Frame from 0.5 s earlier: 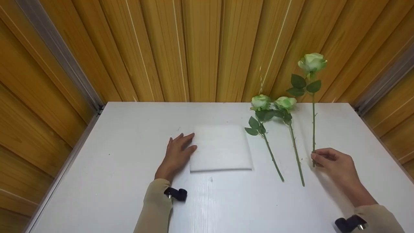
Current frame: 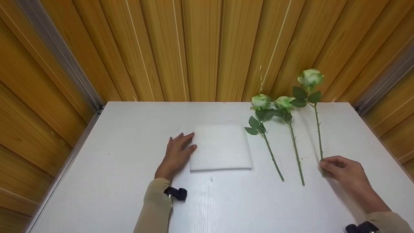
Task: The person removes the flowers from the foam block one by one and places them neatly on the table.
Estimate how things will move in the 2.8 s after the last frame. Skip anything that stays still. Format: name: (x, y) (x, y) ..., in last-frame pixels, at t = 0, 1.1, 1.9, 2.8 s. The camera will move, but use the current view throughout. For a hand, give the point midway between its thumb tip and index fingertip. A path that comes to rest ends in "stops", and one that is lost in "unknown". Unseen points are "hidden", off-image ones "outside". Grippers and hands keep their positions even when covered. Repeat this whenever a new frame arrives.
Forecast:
pale green rose with stem: (316, 113) (314, 131) stops
right hand: (324, 165) (333, 172) (331, 172) (333, 164)

